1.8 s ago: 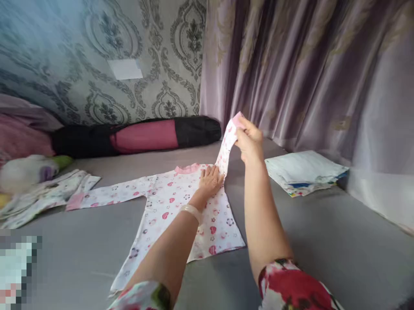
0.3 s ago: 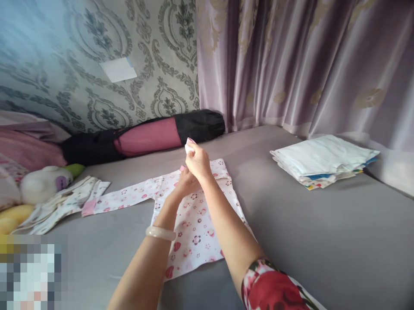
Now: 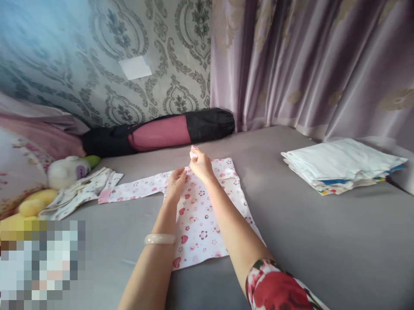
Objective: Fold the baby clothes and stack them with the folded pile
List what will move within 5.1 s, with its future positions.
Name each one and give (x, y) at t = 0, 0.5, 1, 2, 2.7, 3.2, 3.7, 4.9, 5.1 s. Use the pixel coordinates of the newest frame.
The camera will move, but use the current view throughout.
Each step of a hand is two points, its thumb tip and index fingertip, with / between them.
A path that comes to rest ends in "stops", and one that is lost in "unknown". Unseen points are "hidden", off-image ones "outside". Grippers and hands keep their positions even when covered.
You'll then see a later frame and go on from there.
left hand: (186, 171)/(187, 169) (175, 169)/(180, 169) (180, 172)/(175, 165) (177, 178)/(182, 171) (177, 178)/(182, 172) (193, 176)/(193, 166) (196, 178)/(195, 170) (194, 178)/(190, 171) (193, 177)/(187, 170)
right hand: (195, 158)/(191, 149) (185, 175)/(178, 167) (186, 177)/(178, 173) (208, 170)/(220, 163) (220, 167)/(231, 160) (199, 176)/(199, 166) unknown

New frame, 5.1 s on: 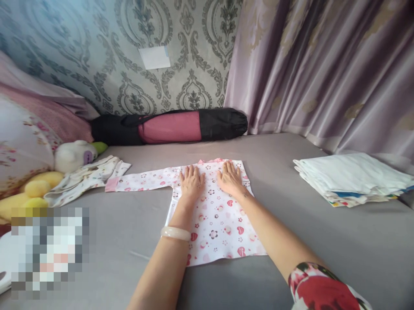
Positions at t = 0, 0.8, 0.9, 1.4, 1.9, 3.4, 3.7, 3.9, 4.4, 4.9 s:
left hand: (203, 175)/(197, 167) (198, 175)/(190, 168) (198, 175)/(191, 168) (164, 169)/(164, 166) (148, 178)/(138, 178) unknown
right hand: (220, 171)/(225, 163) (231, 168)/(239, 162) (231, 168)/(239, 162) (212, 173)/(214, 163) (184, 179)/(187, 168) (184, 180)/(187, 169) (184, 180)/(187, 169) (184, 180)/(187, 169) (180, 175)/(181, 169) (170, 178)/(179, 169)

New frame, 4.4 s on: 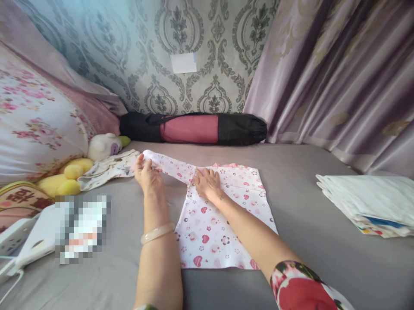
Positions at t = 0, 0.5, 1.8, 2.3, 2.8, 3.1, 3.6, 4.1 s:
left hand: (150, 157)/(143, 154) (172, 145)/(166, 139) (239, 182)/(236, 161) (250, 189)/(251, 178) (208, 174)/(208, 167) (205, 173)/(203, 169) (221, 178)/(223, 169) (214, 176)/(211, 169)
right hand: (195, 176)/(196, 170) (185, 177)/(194, 169) (246, 161)/(235, 164) (240, 170)/(240, 168) (244, 177)/(244, 169) (248, 174)/(248, 170) (227, 177)/(223, 169) (233, 177)/(236, 169)

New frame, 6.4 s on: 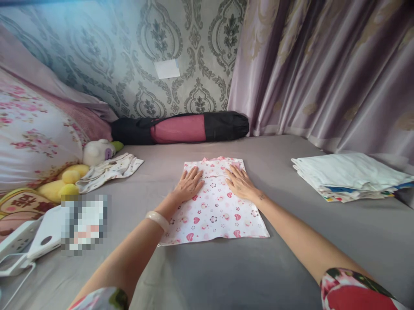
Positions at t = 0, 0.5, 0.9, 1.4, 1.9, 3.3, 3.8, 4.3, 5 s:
white and pink patterned baby shirt: (214, 200) (214, 197) (215, 197) (214, 196) (214, 194) (215, 193) (214, 181) stops
left hand: (203, 182)/(202, 171) (207, 214)/(213, 202) (217, 240)/(217, 232) (212, 232)/(214, 236) (197, 226)/(200, 229) (173, 194)/(169, 199) (178, 172)/(181, 171) (180, 168)/(180, 169) (183, 170)/(178, 169)
right hand: (227, 180)/(225, 170) (222, 217)/(213, 203) (225, 235)/(213, 228) (226, 239)/(220, 235) (255, 221)/(245, 229) (261, 197)/(257, 200) (246, 170)/(244, 172) (243, 169)/(243, 166) (245, 168)/(245, 167)

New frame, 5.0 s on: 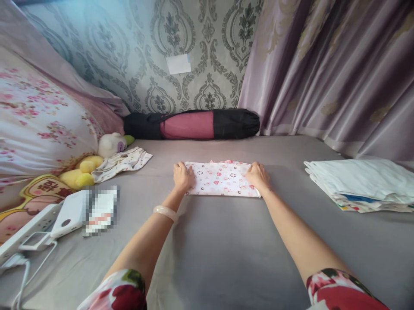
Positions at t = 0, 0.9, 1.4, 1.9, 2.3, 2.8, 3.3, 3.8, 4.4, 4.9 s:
left hand: (189, 167)/(185, 166) (217, 177)/(217, 169) (212, 174)/(207, 167) (203, 174)/(197, 167) (198, 175)/(196, 169) (199, 177)/(198, 171) (216, 177)/(218, 169) (217, 175)/(212, 166) (211, 173)/(204, 166) (206, 176)/(201, 167)
right hand: (252, 169)/(253, 167) (220, 177)/(217, 168) (225, 174)/(228, 165) (238, 174)/(242, 165) (239, 174)/(247, 166) (224, 174)/(226, 165) (218, 176)/(218, 167) (223, 176)/(224, 166) (230, 175)/(232, 166) (234, 176)/(236, 167)

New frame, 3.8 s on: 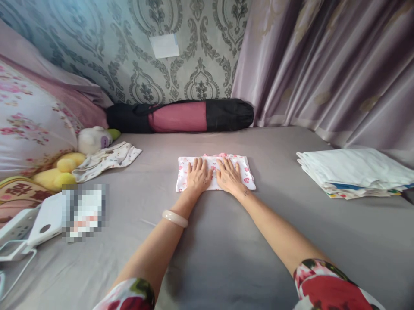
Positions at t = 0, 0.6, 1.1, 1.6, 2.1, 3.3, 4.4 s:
left hand: (211, 169)/(205, 160) (204, 168)/(198, 160) (199, 171)/(195, 161) (191, 172)/(189, 165) (185, 175)/(183, 167) (186, 176)/(185, 168) (175, 171)/(178, 168)
right hand: (218, 169)/(218, 160) (225, 169)/(227, 159) (228, 169)/(230, 160) (233, 169)/(235, 160) (234, 168)/(238, 159) (205, 168)/(210, 159) (193, 168)/(200, 159)

